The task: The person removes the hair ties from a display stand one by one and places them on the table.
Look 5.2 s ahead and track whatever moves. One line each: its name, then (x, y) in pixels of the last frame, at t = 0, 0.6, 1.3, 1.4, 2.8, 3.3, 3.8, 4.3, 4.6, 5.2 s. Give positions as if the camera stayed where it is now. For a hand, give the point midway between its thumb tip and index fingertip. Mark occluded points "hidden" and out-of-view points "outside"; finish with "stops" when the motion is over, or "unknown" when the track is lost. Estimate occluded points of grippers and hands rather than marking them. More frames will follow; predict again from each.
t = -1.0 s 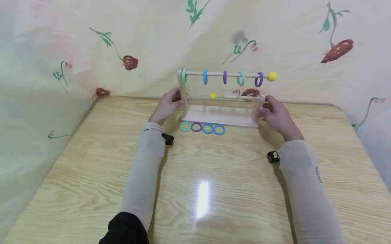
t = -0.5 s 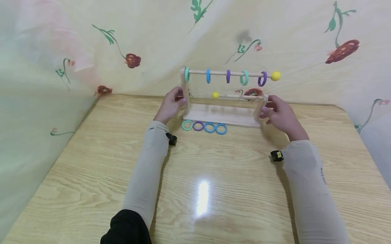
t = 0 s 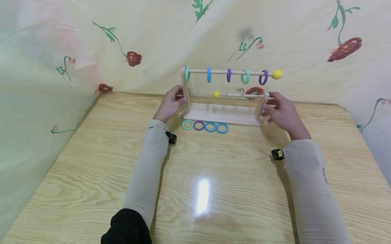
purple hair tie: (264, 77) (264, 77) (264, 78) (264, 78) (298, 71) (254, 104) (239, 128) (236, 132) (234, 132) (232, 130)
right hand: (270, 99) (281, 83) (264, 85) (264, 86) (300, 75) (260, 110) (249, 133) (245, 136) (244, 136) (242, 134)

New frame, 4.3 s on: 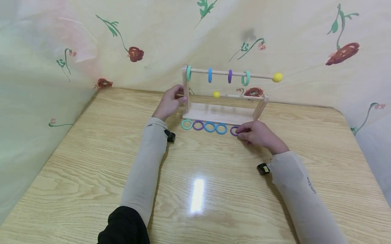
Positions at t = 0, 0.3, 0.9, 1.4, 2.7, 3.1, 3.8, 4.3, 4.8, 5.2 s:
mint green hair tie: (246, 79) (246, 79) (246, 79) (246, 79) (246, 79) (247, 79) (260, 78) (269, 79) (280, 78) (300, 78)
right hand: (244, 135) (243, 135) (241, 133) (241, 133) (253, 105) (250, 84) (259, 82) (271, 85) (287, 82) (300, 80)

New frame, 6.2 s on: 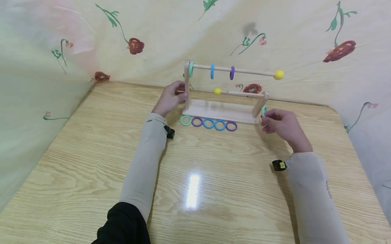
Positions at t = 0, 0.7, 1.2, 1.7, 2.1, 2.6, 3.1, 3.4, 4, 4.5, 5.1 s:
mint green hair tie: (264, 112) (244, 128) stops
purple hair tie: (232, 73) (232, 73) (232, 73) (232, 73) (232, 73) (232, 73) (246, 71) (254, 72) (262, 75) (263, 75) (272, 75)
right hand: (269, 117) (253, 133) (251, 130) (250, 122) (241, 85) (236, 79) (250, 76) (258, 76) (266, 78) (266, 80) (275, 80)

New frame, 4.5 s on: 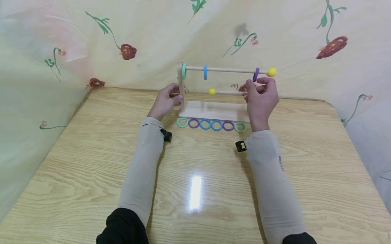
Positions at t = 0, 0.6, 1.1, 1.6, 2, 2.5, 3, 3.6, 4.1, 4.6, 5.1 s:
purple hair tie: (256, 75) (265, 74) (274, 74) (281, 82) (265, 121) (253, 136) (252, 135) (250, 127) stops
right hand: (258, 80) (268, 80) (276, 79) (283, 87) (273, 126) (265, 136) (261, 135) (262, 131) (263, 130) (263, 130) (259, 130)

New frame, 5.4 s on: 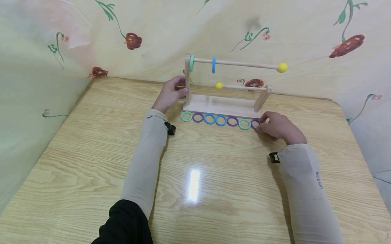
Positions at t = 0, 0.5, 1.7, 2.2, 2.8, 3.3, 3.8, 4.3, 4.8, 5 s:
blue hair tie: (214, 65) (214, 65) (214, 65) (214, 65) (223, 67) (267, 64) (291, 68) (288, 83) (275, 118) (271, 124)
right hand: (264, 127) (262, 128) (256, 107) (221, 73) (228, 74) (268, 69) (293, 73) (293, 89) (282, 122) (279, 130)

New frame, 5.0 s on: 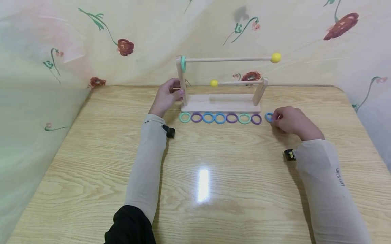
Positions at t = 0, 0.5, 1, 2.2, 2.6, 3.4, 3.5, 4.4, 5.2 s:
blue hair tie: (270, 117) (267, 118) (267, 117) (266, 118) (265, 118) (262, 121) stops
mint green hair tie: (183, 64) (183, 64) (183, 64) (183, 64) (183, 64) (183, 64) (183, 64) (184, 67) (194, 62)
right hand: (279, 122) (274, 123) (273, 124) (271, 122) (272, 117) (210, 84) (202, 79) (188, 77) (196, 70)

